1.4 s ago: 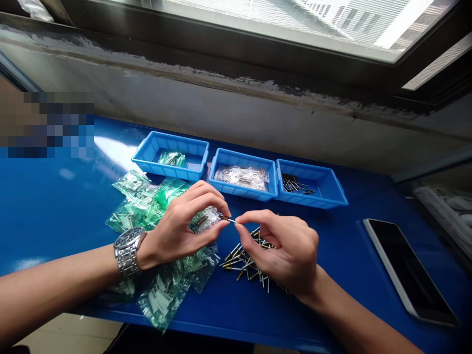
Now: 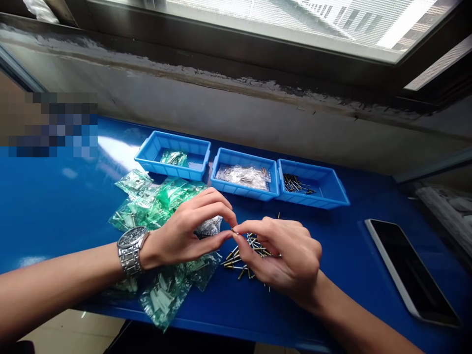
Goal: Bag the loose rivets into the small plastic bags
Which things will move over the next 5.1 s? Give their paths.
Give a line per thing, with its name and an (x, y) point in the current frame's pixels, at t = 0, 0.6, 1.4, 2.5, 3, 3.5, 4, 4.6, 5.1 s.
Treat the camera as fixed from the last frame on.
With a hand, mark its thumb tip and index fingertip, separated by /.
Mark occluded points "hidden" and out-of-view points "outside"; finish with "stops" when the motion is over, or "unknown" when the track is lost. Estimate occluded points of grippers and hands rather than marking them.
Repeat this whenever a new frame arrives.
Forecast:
silver rivet with brass head: (233, 231) (229, 222) (294, 178) hidden hidden hidden hidden hidden hidden
silver rivet with brass head: hidden hidden hidden (256, 230) (251, 225) (235, 225) (232, 224) (233, 229) (230, 223)
left hand: (233, 231)/(235, 229) (228, 223)/(231, 221) (224, 214)/(233, 209) (225, 218)/(237, 220) (226, 218)/(236, 220) (234, 227)/(237, 222) (232, 225)/(235, 225) (232, 227)/(234, 226) (230, 224)/(231, 222)
right hand: (237, 234)/(236, 232) (237, 225)/(233, 222) (296, 188)/(293, 189) (263, 229)/(262, 229) (261, 229)/(263, 232) (245, 231)/(242, 228) (239, 233)/(236, 226) (235, 232)/(237, 229) (232, 229)/(231, 225)

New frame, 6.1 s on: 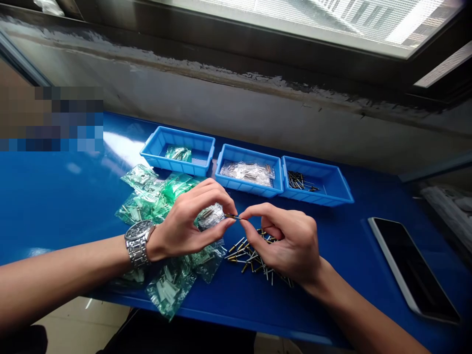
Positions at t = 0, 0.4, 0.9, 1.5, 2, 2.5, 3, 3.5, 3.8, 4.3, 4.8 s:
silver rivet with brass head: (235, 216) (233, 216) (239, 225) (256, 196) hidden hidden hidden hidden hidden hidden hidden
silver rivet with brass head: hidden hidden hidden hidden hidden hidden (272, 229) (248, 214) (238, 215) stops
left hand: (235, 218)/(238, 216) (235, 218)/(237, 215) (238, 225)/(240, 224) (232, 213)/(240, 204) (229, 212)/(241, 209) (230, 213)/(241, 211) (229, 216)/(242, 218) (237, 221)/(242, 206) (236, 217)/(239, 213) (236, 217)/(238, 215) (238, 220)/(240, 218)
right hand: (245, 221)/(242, 221) (244, 220)/(241, 220) (242, 228)/(241, 226) (264, 202)/(261, 200) (292, 200)/(294, 200) (275, 225)/(277, 228) (276, 227)/(280, 231) (262, 213)/(263, 216) (248, 216)/(249, 218) (246, 220)/(245, 219) (247, 221)/(246, 221)

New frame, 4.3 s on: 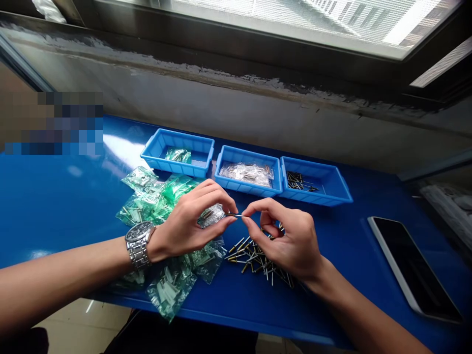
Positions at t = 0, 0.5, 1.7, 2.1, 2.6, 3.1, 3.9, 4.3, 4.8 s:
silver rivet with brass head: (236, 215) (238, 218) (236, 217) (233, 217) (239, 226) (235, 219) (236, 221) (320, 165) hidden
right hand: (245, 220)/(244, 219) (245, 222)/(245, 221) (246, 221)/(245, 220) (240, 221)/(239, 219) (241, 228)/(242, 227) (238, 223)/(238, 220) (243, 223)/(239, 219) (321, 174)/(321, 177) (270, 223)/(268, 223)

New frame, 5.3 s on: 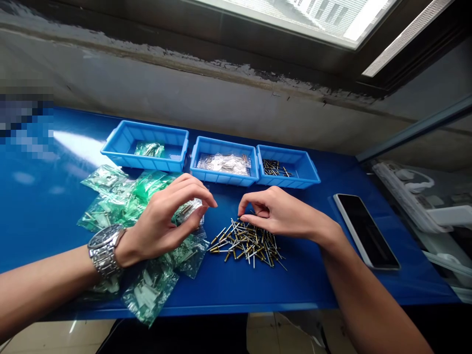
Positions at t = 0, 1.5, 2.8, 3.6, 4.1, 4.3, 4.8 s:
silver rivet with brass head: (239, 217) (223, 207) (221, 213) (222, 212) (217, 209) (218, 207) (221, 207)
left hand: (205, 207)/(215, 209) (213, 208)/(213, 207) (216, 211)/(216, 212) (215, 210)/(217, 211) (212, 208)/(213, 208) stops
right hand: (243, 221)/(242, 219) (222, 213)/(222, 208) (221, 216)/(221, 212) (222, 215)/(222, 212) (219, 213)/(218, 209) (220, 212)/(220, 208) (221, 212)/(222, 207)

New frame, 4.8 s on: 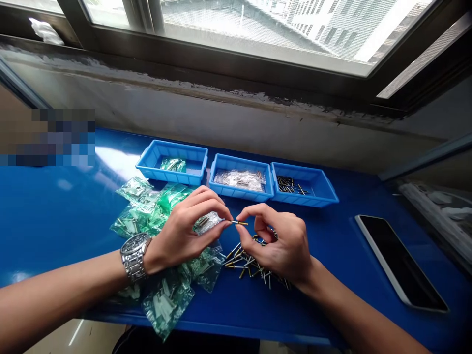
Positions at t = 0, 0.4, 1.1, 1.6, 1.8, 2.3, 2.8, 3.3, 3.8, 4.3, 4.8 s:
silver rivet with brass head: (239, 222) (238, 223) (235, 224) (274, 198) hidden hidden hidden hidden hidden hidden hidden
silver rivet with brass head: hidden hidden hidden hidden hidden hidden hidden hidden (240, 223) (231, 216) (229, 217)
right hand: (239, 227)/(239, 222) (238, 228)/(239, 223) (236, 230)/(235, 224) (274, 202)/(274, 200) (299, 182)/(299, 177) (279, 223)/(284, 226) (266, 226)/(271, 232) (266, 220)/(271, 227) (246, 221)/(243, 220) (241, 220)/(240, 217) (238, 222)/(237, 220)

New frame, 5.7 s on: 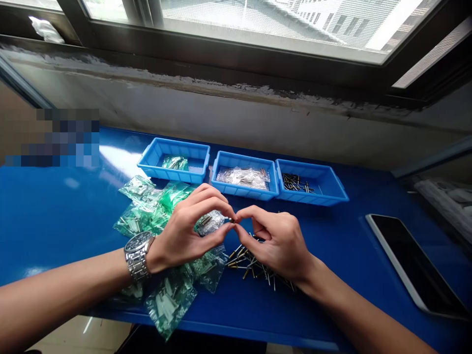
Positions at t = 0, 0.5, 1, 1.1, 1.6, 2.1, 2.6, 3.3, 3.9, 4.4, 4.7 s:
silver rivet with brass head: (231, 220) (236, 228) (232, 222) (232, 221) (237, 228) (232, 222) (237, 228) (233, 223) (234, 222) (277, 186) (296, 174)
left hand: (233, 222)/(237, 219) (237, 227)/(238, 226) (234, 223)/(237, 220) (234, 222)/(236, 219) (237, 227)/(238, 225) (234, 223)/(236, 221) (237, 228)/(237, 226) (234, 225)/(236, 221) (234, 225)/(236, 222) (230, 219)/(241, 212) (223, 214)/(239, 213)
right hand: (236, 225)/(235, 223) (239, 229)/(241, 228) (237, 226)/(235, 224) (239, 225)/(237, 224) (239, 230)/(241, 228) (237, 226)/(236, 223) (237, 231)/(240, 229) (235, 227)/(233, 224) (241, 226)/(242, 226) (276, 194)/(277, 194) (301, 181)/(309, 186)

